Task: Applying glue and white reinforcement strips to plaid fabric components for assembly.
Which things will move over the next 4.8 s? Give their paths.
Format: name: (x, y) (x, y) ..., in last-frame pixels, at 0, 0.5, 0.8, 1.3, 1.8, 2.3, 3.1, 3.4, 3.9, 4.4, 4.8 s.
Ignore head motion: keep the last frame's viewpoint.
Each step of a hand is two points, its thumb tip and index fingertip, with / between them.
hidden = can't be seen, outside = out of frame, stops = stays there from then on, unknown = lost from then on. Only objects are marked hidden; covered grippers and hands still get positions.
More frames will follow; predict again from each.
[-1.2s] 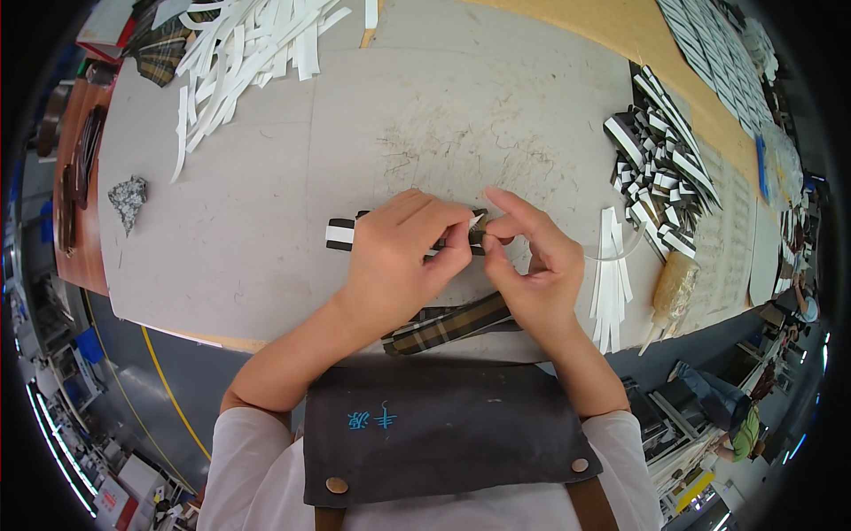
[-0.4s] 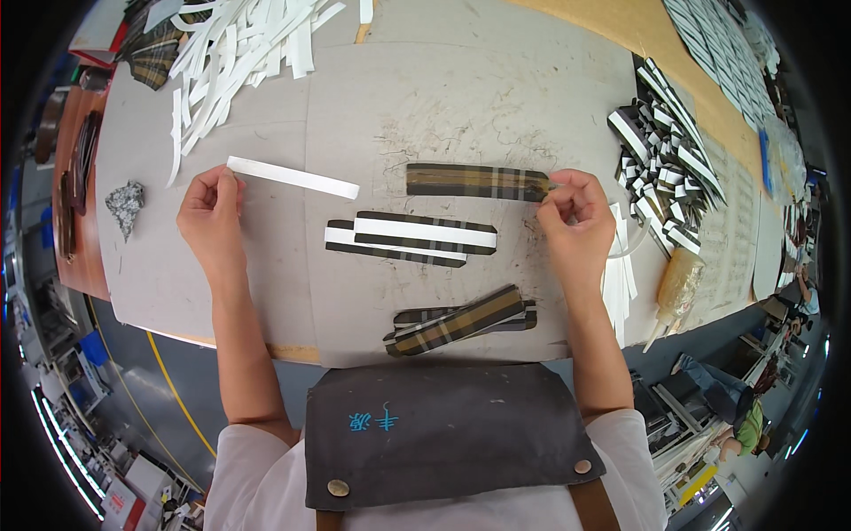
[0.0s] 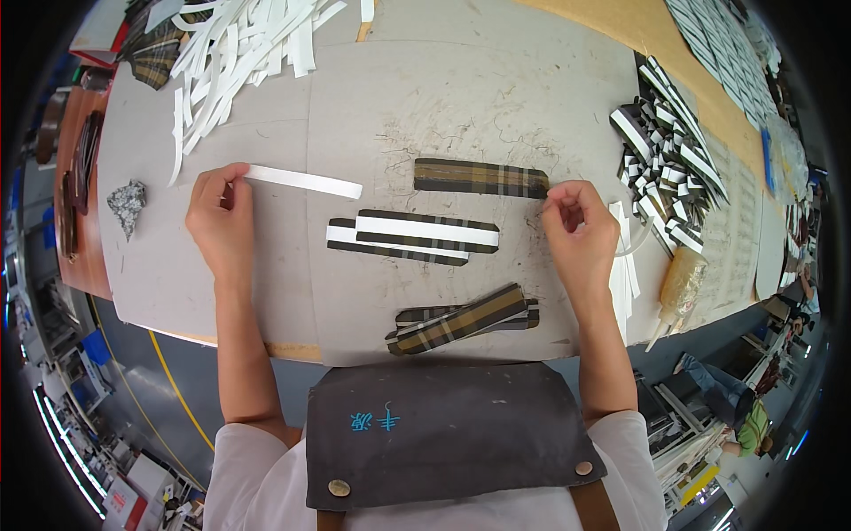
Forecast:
white backing paper strip: (300, 181) (305, 180) (300, 180) (298, 176) (304, 186) (592, 216) (602, 221) stops
dark gray plaid fabric strip: (428, 222) (428, 222) (428, 222) (428, 222) (428, 222) (428, 222) (414, 218) (416, 219) (424, 221) (472, 208) (475, 217)
white backing paper strip: (428, 231) (428, 231) (428, 231) (428, 231) (428, 231) (428, 231) (407, 224) (389, 225) (423, 226) (342, 161) (199, 117)
left hand: (238, 178)/(238, 168) (252, 179)/(245, 173) (252, 178)/(237, 165) (252, 171)/(234, 159) (268, 178)/(253, 152) (341, 198)/(340, 176) (456, 255)/(466, 243) (459, 242)/(467, 235) (452, 237)/(466, 233) (276, 154)/(279, 148) (175, 115)/(180, 109)
right hand: (550, 205)/(553, 195) (525, 223)/(522, 213) (520, 225)/(518, 215) (416, 180)/(409, 165) (328, 212)/(318, 165) (595, 239)/(607, 219) (501, 250)/(506, 246) (491, 243)/(491, 240) (484, 237)/(481, 233) (523, 228)/(521, 233) (538, 236)/(534, 235)

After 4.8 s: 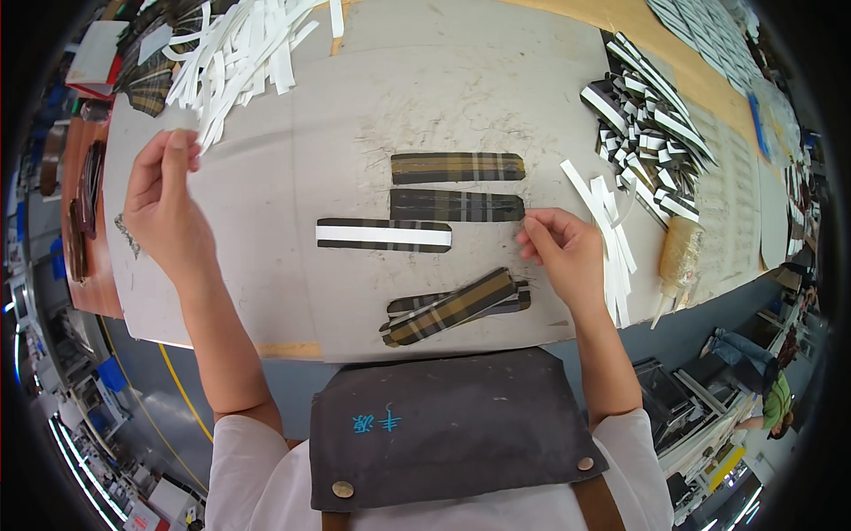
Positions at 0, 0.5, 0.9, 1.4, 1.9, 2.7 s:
white backing paper strip: (194, 135) (333, 48) (507, 112) (616, 239) (631, 241) (616, 226)
left hand: (172, 135)/(176, 129) (312, 56)/(325, 57) (459, 93)/(466, 108) (516, 215)/(525, 192) (393, 191)/(400, 163) (423, 258)/(435, 244)
right hand: (526, 221)/(523, 221) (552, 213)/(554, 189) (493, 168)/(514, 118) (603, 262)/(616, 248) (632, 266)/(643, 263) (503, 245)/(507, 226)

